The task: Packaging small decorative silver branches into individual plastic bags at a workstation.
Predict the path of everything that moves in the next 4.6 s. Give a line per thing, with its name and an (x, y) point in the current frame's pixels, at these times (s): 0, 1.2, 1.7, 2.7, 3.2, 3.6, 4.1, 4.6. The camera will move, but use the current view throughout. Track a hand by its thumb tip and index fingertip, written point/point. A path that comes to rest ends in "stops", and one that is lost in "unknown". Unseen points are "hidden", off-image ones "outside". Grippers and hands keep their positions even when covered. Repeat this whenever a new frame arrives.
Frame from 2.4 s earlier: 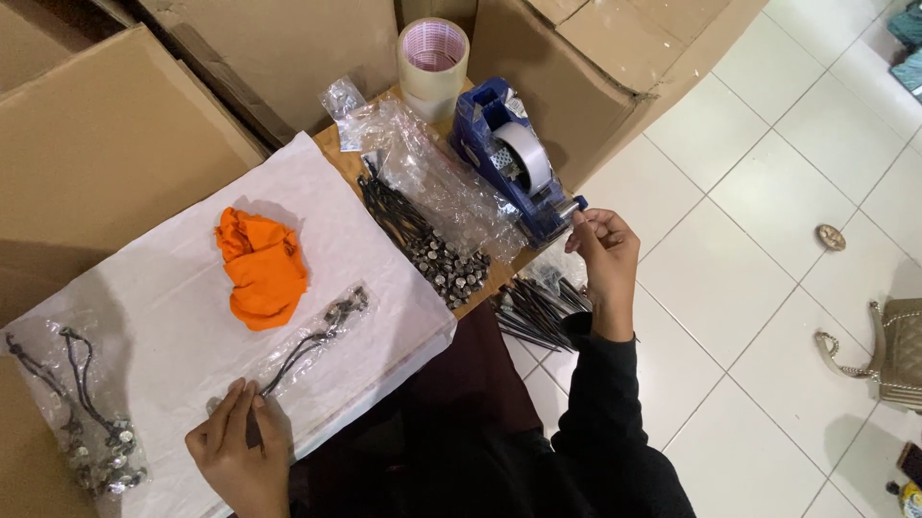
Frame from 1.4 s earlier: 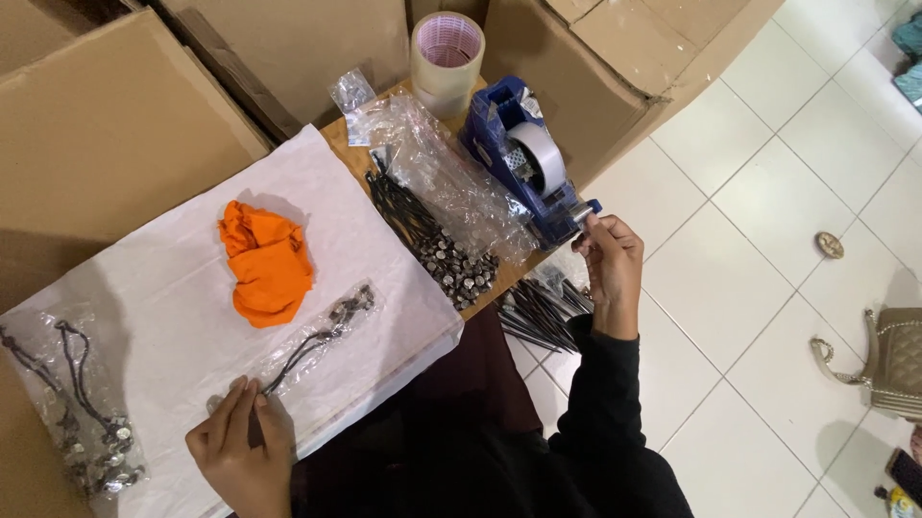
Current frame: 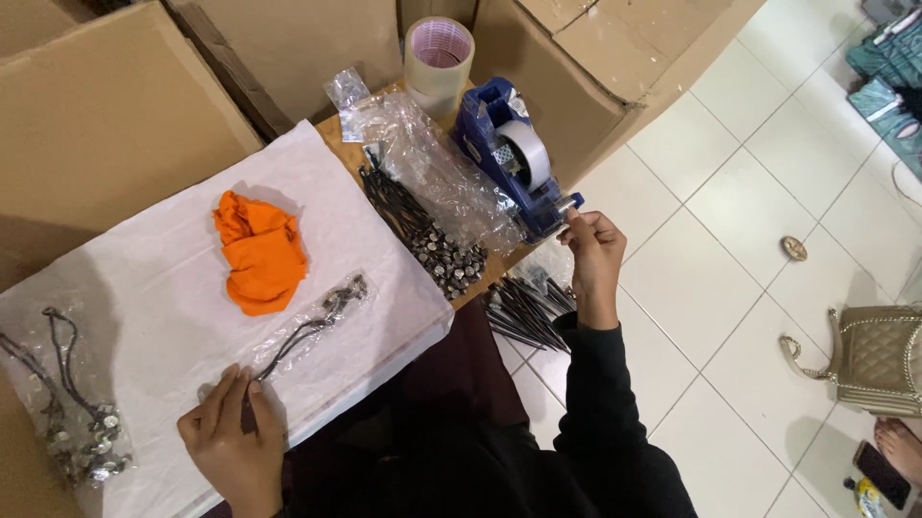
left hand: (249, 384)/(247, 370) (250, 386)/(247, 373) (245, 385)/(237, 377) (235, 390)/(210, 375) (240, 391)/(234, 379) (248, 391)/(228, 377) (249, 407)/(227, 379) (270, 426)/(245, 414)
right hand: (570, 210)/(569, 229) (574, 237)/(572, 232) (349, 351)/(339, 298) (255, 361)/(239, 353) (261, 364)/(247, 352) (265, 353)/(248, 342) (313, 354)/(278, 343) (270, 386)/(267, 370)

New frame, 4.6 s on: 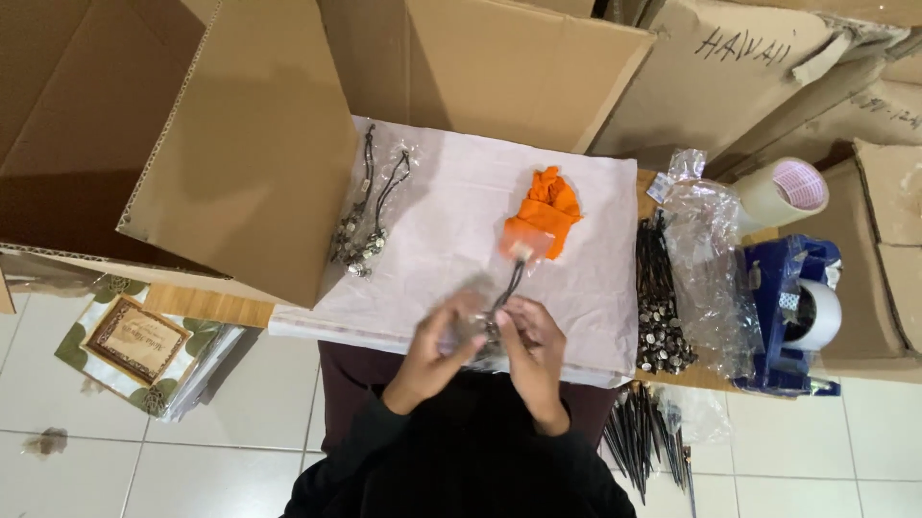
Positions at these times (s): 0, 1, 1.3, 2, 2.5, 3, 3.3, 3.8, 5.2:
clear plastic bag with black cord and silver ornament: (501, 299) (346, 190) (358, 196) stops
black cord with silver ornament: hidden hidden hidden (687, 338) (757, 321) (801, 329) (625, 268) (498, 279) (495, 244)
left hand: (489, 339)/(478, 316) (366, 215)/(345, 179) (385, 208)/(376, 197) (503, 284)/(500, 266) (496, 289)/(493, 273) (497, 286)/(491, 272) (515, 305)/(518, 257) (477, 247)/(484, 235) (488, 215)/(485, 216)
right hand: (501, 313)/(504, 301) (699, 364)/(704, 371) (670, 355)/(680, 343) (681, 334)/(688, 326) (772, 333)/(774, 325) (853, 340)/(864, 339) (665, 278)/(662, 254) (528, 279)/(526, 250) (495, 233)/(489, 228)

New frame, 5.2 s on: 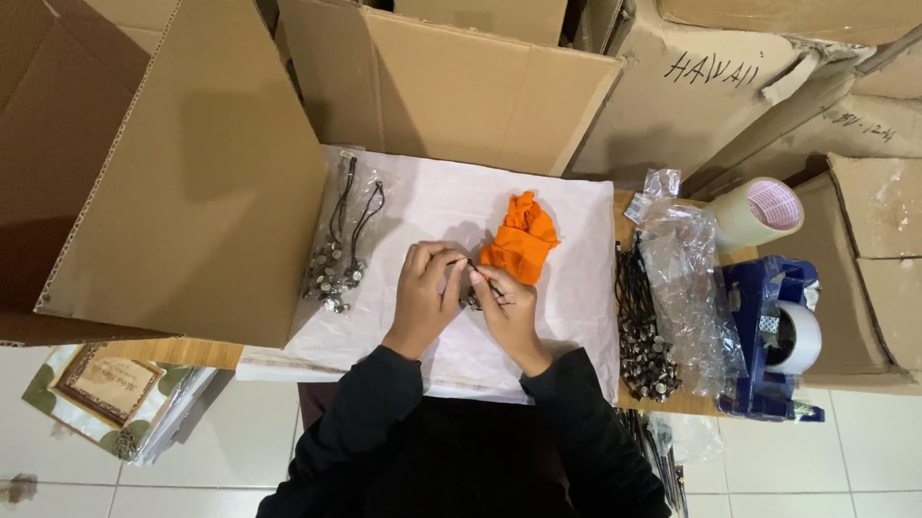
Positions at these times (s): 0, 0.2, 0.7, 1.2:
left hand: (463, 259)/(461, 260) (466, 265)/(469, 266) (478, 276)/(481, 273) (470, 271)/(473, 270)
right hand: (473, 274)/(466, 269) (485, 268)/(478, 259) (492, 262)/(483, 263) (484, 273)/(483, 263)

